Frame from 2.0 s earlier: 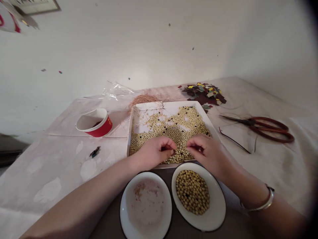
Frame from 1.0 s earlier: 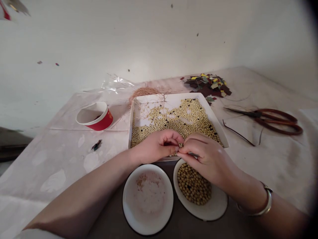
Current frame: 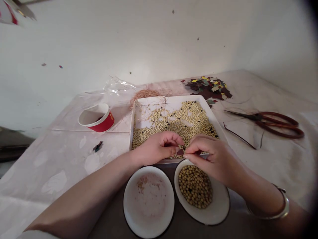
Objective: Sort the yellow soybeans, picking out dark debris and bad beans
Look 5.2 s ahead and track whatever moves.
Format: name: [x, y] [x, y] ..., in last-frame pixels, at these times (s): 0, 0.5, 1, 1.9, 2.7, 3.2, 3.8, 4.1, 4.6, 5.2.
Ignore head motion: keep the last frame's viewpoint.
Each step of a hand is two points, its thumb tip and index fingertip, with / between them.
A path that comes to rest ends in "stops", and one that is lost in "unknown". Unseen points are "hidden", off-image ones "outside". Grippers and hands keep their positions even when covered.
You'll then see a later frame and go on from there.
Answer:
right hand: [186, 154]/[188, 159] [196, 142]/[193, 139] [194, 147]/[193, 147] [185, 153]/[183, 155] [184, 154]/[185, 159] [197, 142]/[194, 142] [196, 145]/[196, 148] [194, 146]/[191, 146] [185, 146]/[188, 151] [180, 152]/[181, 150]

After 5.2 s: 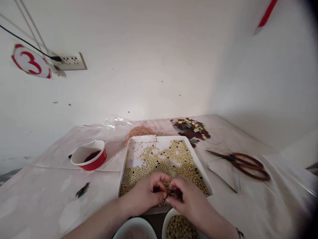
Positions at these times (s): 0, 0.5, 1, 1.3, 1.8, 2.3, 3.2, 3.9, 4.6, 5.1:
small dark red flat piece: [165, 197] [168, 194] [170, 194] [169, 193] [170, 190] [169, 194] [169, 198] [168, 194] [171, 196] [171, 196]
left hand: [166, 197]/[171, 184] [169, 197]/[169, 195] [171, 198]/[170, 198] [169, 195]/[169, 197] [171, 195]/[169, 198] [172, 200]/[169, 202] [167, 200]/[168, 200] [167, 198]/[168, 200] [169, 196]/[169, 200] [168, 196]/[168, 199]
right hand: [171, 198]/[171, 194] [170, 197]/[172, 197] [170, 198]/[175, 197] [173, 196]/[173, 196] [172, 191]/[174, 197] [172, 191]/[174, 198] [171, 193]/[174, 201] [172, 195]/[171, 199] [175, 190]/[181, 199] [187, 181]/[185, 178]

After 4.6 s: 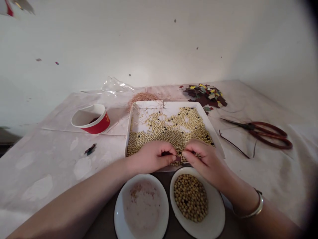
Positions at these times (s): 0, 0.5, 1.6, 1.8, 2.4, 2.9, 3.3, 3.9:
right hand: [184, 153]/[190, 161] [195, 146]/[193, 143] [181, 157]/[183, 164] [184, 157]/[184, 163] [190, 151]/[189, 145] [188, 153]/[188, 156] [180, 160]/[184, 162] [179, 159]/[183, 165]

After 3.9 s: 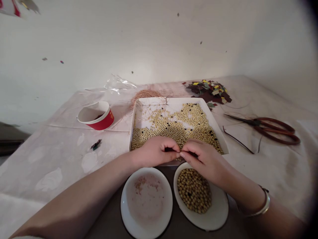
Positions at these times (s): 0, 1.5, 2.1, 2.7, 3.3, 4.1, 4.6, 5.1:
right hand: [182, 153]/[186, 160] [193, 147]/[189, 145] [193, 149]/[191, 149] [187, 152]/[185, 154] [184, 154]/[182, 151] [185, 152]/[188, 154] stops

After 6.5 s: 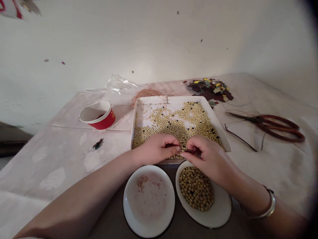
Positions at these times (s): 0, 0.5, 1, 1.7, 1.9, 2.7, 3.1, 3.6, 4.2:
right hand: [183, 151]/[192, 155] [183, 151]/[194, 155] [186, 150]/[190, 152] [186, 148]/[191, 153] [186, 149]/[189, 152] [185, 152]/[187, 155] [187, 154]/[189, 156] [197, 142]/[195, 139] [198, 147]/[197, 149]

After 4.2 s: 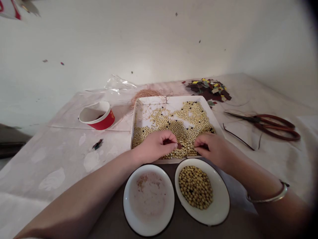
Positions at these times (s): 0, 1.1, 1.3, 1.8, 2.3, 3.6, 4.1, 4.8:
left hand: [178, 146]/[176, 148] [180, 153]/[181, 153] [180, 152]/[180, 153] [179, 149]/[178, 151] [178, 146]/[177, 148] [178, 145]/[177, 148] [178, 146]/[177, 148] [180, 150]/[181, 153]
right hand: [197, 147]/[196, 149] [183, 153]/[186, 156] [184, 153]/[186, 155] [186, 146]/[189, 154] [195, 143]/[194, 144] [191, 147]/[189, 148] [186, 149]/[185, 151] [181, 151]/[186, 155]

